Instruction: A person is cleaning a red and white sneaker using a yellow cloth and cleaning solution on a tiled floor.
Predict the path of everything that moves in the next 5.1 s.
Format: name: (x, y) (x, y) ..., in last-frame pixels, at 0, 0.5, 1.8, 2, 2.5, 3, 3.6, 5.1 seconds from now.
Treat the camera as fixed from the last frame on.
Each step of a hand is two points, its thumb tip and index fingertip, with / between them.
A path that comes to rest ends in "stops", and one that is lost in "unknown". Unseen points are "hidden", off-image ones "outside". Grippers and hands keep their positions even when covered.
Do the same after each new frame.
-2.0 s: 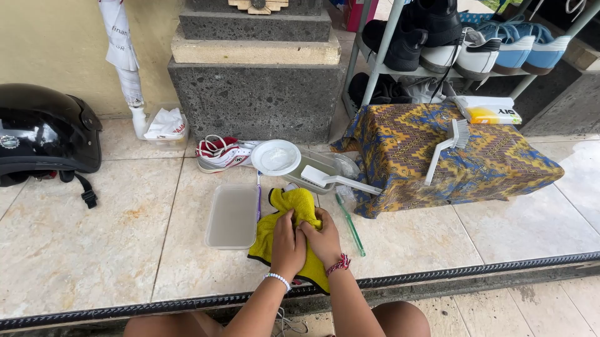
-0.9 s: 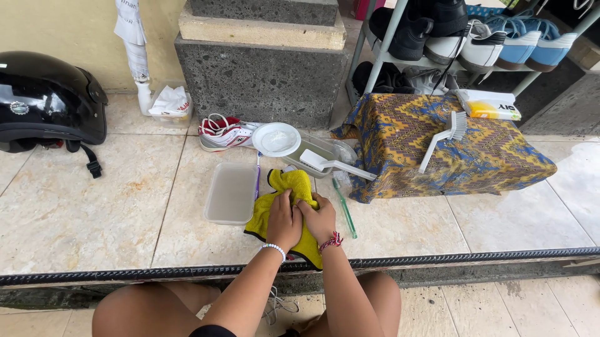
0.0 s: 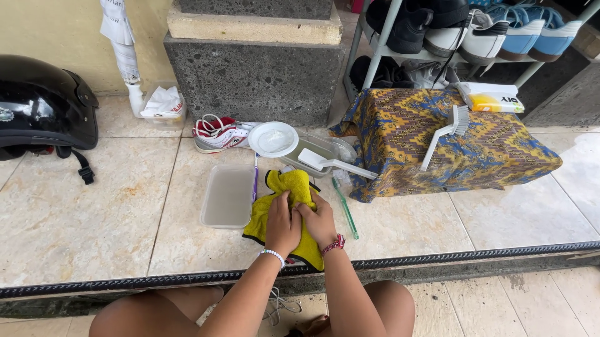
yellow cloth with black trim: (286, 213) (283, 212) (287, 216) (287, 218) (285, 224) (284, 222) (293, 228) (294, 218)
left hand: (292, 208)/(290, 192) (289, 207)/(291, 192) (287, 211)/(287, 194) (286, 209)/(288, 195) (286, 217)/(286, 201) (290, 218)/(288, 201) (296, 216)/(277, 192) (303, 183)/(301, 177)
right hand: (297, 204)/(307, 195) (293, 199)/(305, 190) (296, 227)/(305, 196) (299, 222)/(306, 205) (301, 225)/(312, 212) (307, 222)/(311, 216) (303, 230)/(318, 222) (292, 245)/(314, 221)

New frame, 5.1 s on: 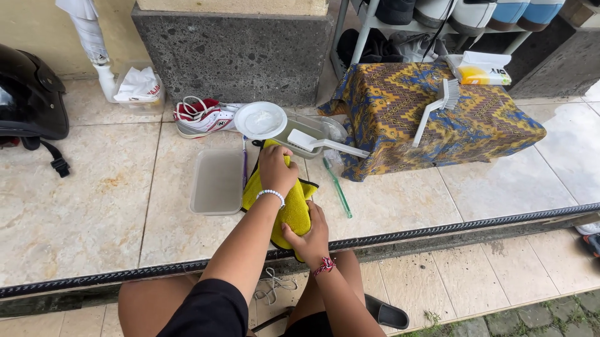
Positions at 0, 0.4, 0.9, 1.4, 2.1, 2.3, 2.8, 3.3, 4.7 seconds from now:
left hand: (291, 163)/(289, 156) (293, 170)/(269, 144) (296, 167)/(277, 145) (289, 160)/(277, 140) stops
right hand: (284, 225)/(305, 201) (285, 223)/(303, 201) (290, 219)/(297, 193) (299, 182)/(295, 173) (301, 168)/(289, 169) (308, 189)/(301, 181) (305, 177)/(290, 173) (302, 173)/(294, 169) (301, 198)/(302, 187)

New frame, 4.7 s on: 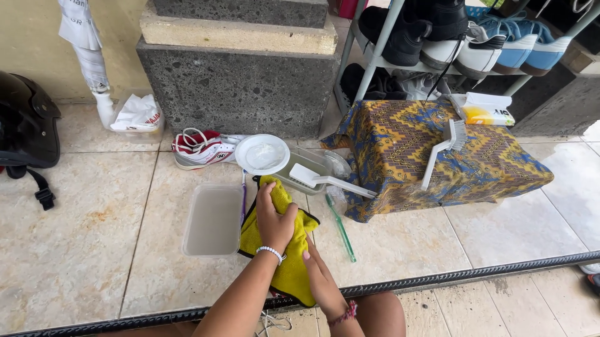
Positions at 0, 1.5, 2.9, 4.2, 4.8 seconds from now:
yellow cloth with black trim: (282, 241) (280, 238) (292, 238) (295, 230) (327, 226)
unlaced red and white sneaker: (282, 242) (279, 243) (298, 265) (296, 254) (313, 250)
left hand: (291, 205)/(276, 183) (290, 205)/(275, 185) (292, 260)/(259, 246) (283, 255)/(279, 236) (296, 265)/(287, 234)
right hand: (305, 250)/(305, 233) (281, 272)/(302, 242) (340, 236)/(331, 236) (277, 239)/(302, 213) (336, 232)/(336, 230)

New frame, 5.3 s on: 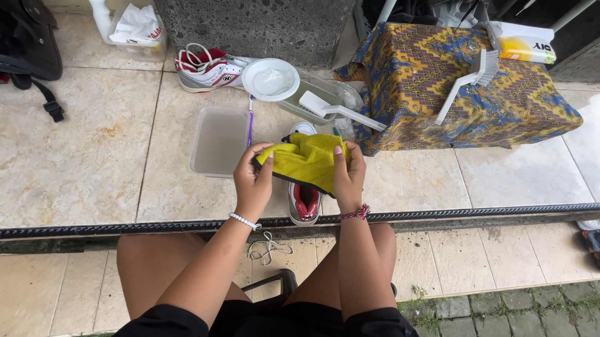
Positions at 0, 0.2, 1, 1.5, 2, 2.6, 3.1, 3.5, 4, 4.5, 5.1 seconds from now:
yellow cloth with black trim: (305, 159) (302, 156) (301, 143) (296, 135) (298, 143) (298, 148) (301, 146) (301, 143) (301, 145) (300, 151) (299, 150)
left hand: (269, 154)/(271, 146) (276, 157)/(257, 136) (284, 135)/(275, 121) (299, 140)/(283, 125) (302, 149)/(289, 140) (300, 164)/(284, 145) (296, 156)/(299, 127) (307, 152)/(308, 137) (305, 154)/(307, 142) (286, 162)/(266, 141) (261, 157)/(270, 150)
right hand: (341, 146)/(338, 145) (335, 136)/(337, 132) (322, 142)/(323, 140) (299, 141)/(313, 128) (296, 156)/(315, 143) (303, 180)/(316, 140) (322, 167)/(327, 169) (310, 155)/(312, 152) (316, 165)/(313, 156) (318, 171)/(337, 150) (351, 164)/(346, 163)

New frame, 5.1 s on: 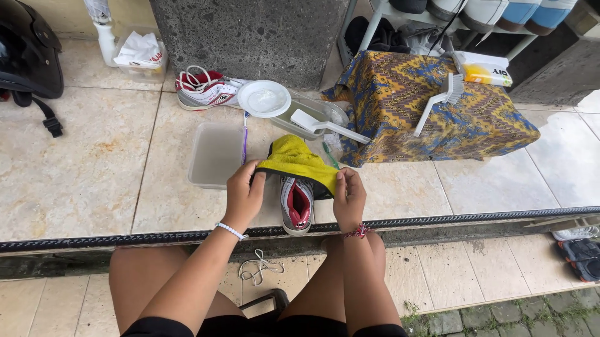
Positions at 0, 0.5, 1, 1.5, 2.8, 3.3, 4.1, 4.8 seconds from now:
yellow cloth with black trim: (296, 163) (289, 195) (292, 190) (293, 186) (299, 177) (295, 174) (296, 179) (295, 168)
left hand: (262, 168)/(270, 163) (255, 186)/(266, 186) (296, 177)/(279, 158) (290, 178)/(283, 158) (300, 154)/(297, 152) (294, 156)/(275, 141) (285, 171)/(275, 143) (288, 160)/(273, 146)
right hand: (344, 176)/(339, 176) (328, 191)/(327, 192) (306, 178)/(306, 170) (302, 189)/(308, 154) (307, 171)/(305, 168) (297, 168)/(295, 158) (315, 175)/(306, 165) (298, 183)/(303, 160)

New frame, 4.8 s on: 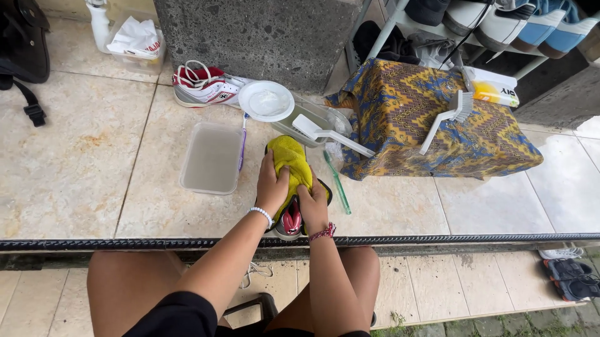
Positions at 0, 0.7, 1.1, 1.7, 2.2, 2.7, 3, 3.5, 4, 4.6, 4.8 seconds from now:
left hand: (285, 165)/(271, 148) (283, 157)/(284, 147) (282, 169)/(275, 152) (283, 162)/(282, 151) (287, 163)/(278, 137) (277, 194)/(276, 208) (271, 167)/(269, 159) (287, 141)/(278, 134) (278, 159)/(267, 143) (281, 150)/(273, 134) (279, 161)/(268, 145)
right hand: (294, 190)/(301, 166) (291, 194)/(303, 159) (302, 184)/(305, 156) (282, 185)/(301, 161) (289, 175)/(298, 164) (297, 175)/(298, 167) (296, 176)/(299, 165) (294, 183)/(299, 165) (296, 186)/(295, 168) (299, 181)/(297, 167) (300, 183)/(298, 170)

